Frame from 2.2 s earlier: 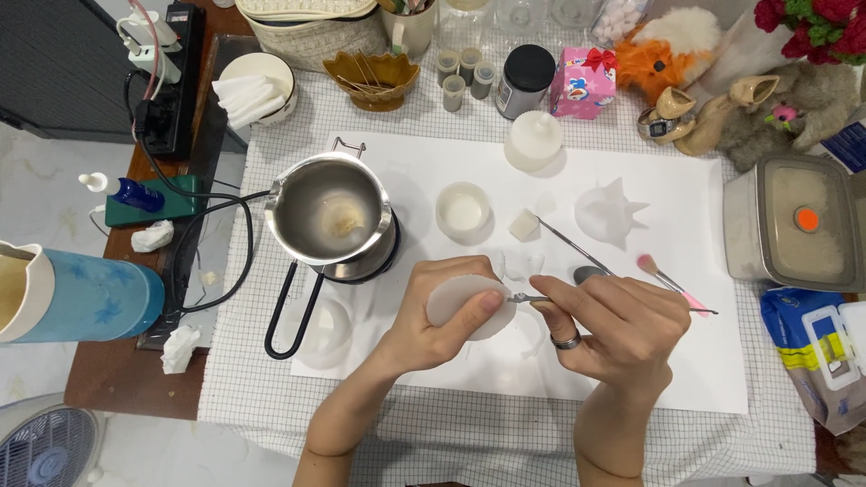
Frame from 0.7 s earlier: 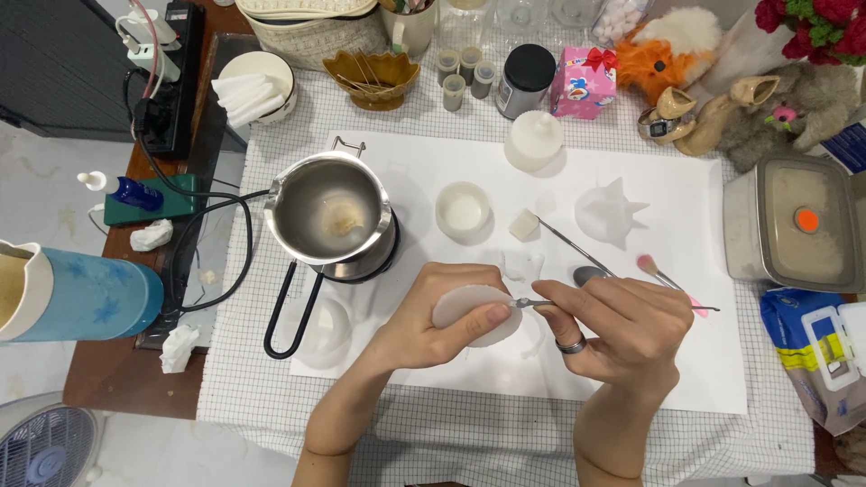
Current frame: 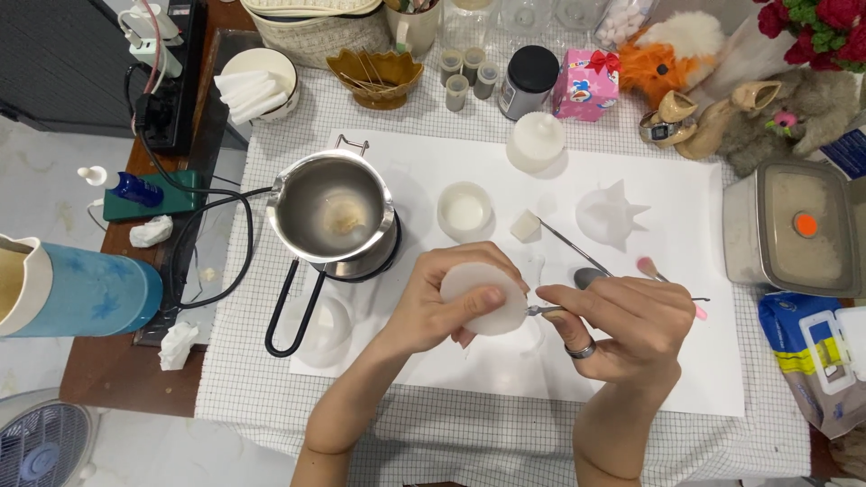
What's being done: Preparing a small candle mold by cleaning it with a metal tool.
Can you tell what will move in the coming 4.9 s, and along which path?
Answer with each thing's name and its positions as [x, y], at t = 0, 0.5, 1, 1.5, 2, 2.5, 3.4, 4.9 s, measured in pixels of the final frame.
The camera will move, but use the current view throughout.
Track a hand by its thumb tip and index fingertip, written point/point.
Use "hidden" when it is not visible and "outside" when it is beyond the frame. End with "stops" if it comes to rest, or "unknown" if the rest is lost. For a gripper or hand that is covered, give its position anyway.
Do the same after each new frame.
thin metal scraping tool: [616, 306] [598, 311] [606, 311] [608, 309] [609, 304] stops
left hand: [505, 289]/[516, 296] [488, 280]/[501, 296] [503, 295]/[508, 313] [509, 307]/[511, 322] [496, 288]/[501, 301] [491, 276]/[502, 269] [500, 283]/[508, 301] [498, 290]/[498, 314]
right hand: [549, 305]/[546, 298] [531, 313]/[526, 299] [542, 311]/[538, 295] [544, 313]/[543, 302] [543, 307]/[542, 299] [537, 292]/[539, 291] [534, 292]/[537, 286] [539, 298]/[538, 289]

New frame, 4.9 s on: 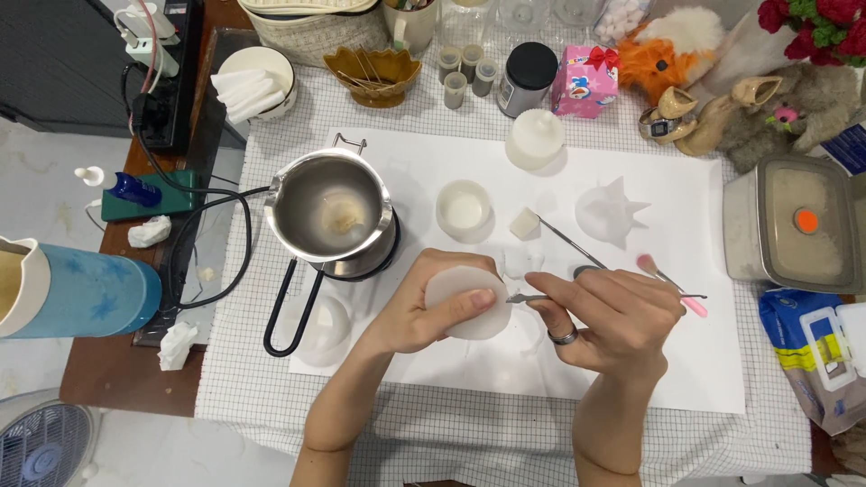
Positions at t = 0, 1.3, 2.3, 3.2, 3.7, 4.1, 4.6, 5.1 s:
white knobbed lid-shaped candle piece: [467, 302] [489, 287] [481, 266] [456, 242] [496, 240] [503, 227] [500, 242] [477, 233]
thin metal scraping tool: [605, 298] [584, 291] [565, 286] [578, 279] [565, 241] [577, 249] [592, 262] [590, 265]
left hand: [495, 287]/[495, 311] [512, 297]/[503, 262] [480, 249]/[477, 235] [451, 232]/[440, 196] [509, 266]/[492, 209] [487, 250]/[464, 175] [474, 260]/[478, 216] [451, 248]/[458, 214]
right hand: [537, 295]/[536, 286] [542, 287]/[537, 260] [544, 278]/[519, 253] [548, 260]/[522, 245] [527, 232]/[523, 238] [535, 240]/[537, 259] [540, 269]/[550, 256] [562, 241]/[559, 265]

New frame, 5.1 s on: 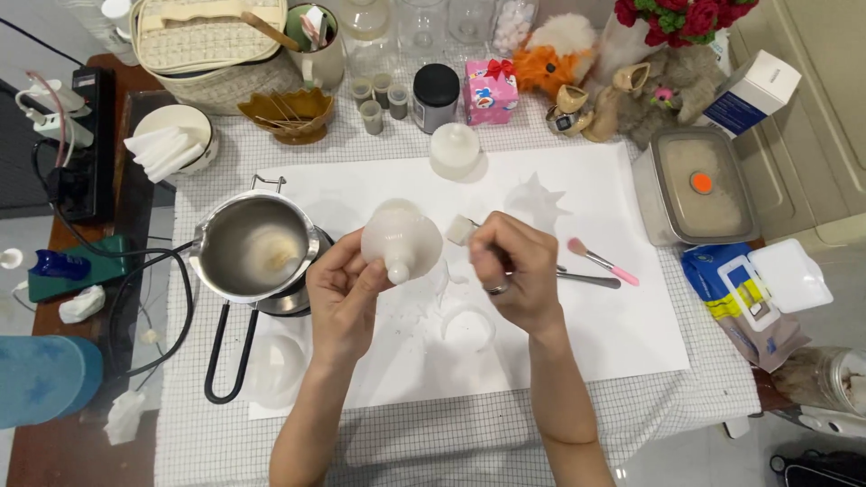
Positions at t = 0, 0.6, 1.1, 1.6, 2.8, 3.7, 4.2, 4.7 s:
white knobbed lid-shaped candle piece: [401, 245] [434, 280] [434, 273] [428, 254] [379, 245] [390, 265] [364, 231] [378, 232]
thin metal scraping tool: [498, 254] [503, 273] [503, 258] [508, 255] hidden [502, 293] [501, 258] [509, 269]
left hand: [377, 263]/[380, 230] [404, 265]/[426, 258] [409, 279]/[423, 250] [414, 278]/[371, 210] [384, 266]/[369, 237] [375, 264]/[379, 250] [340, 221]/[358, 220] [380, 240]/[374, 222]
right hand: [467, 237]/[473, 260] [463, 256]/[480, 288] [459, 244]/[463, 255] [462, 240]/[464, 250] [457, 312]/[469, 294] [475, 283]/[471, 284] [445, 225]/[445, 232] [439, 238]/[436, 223]

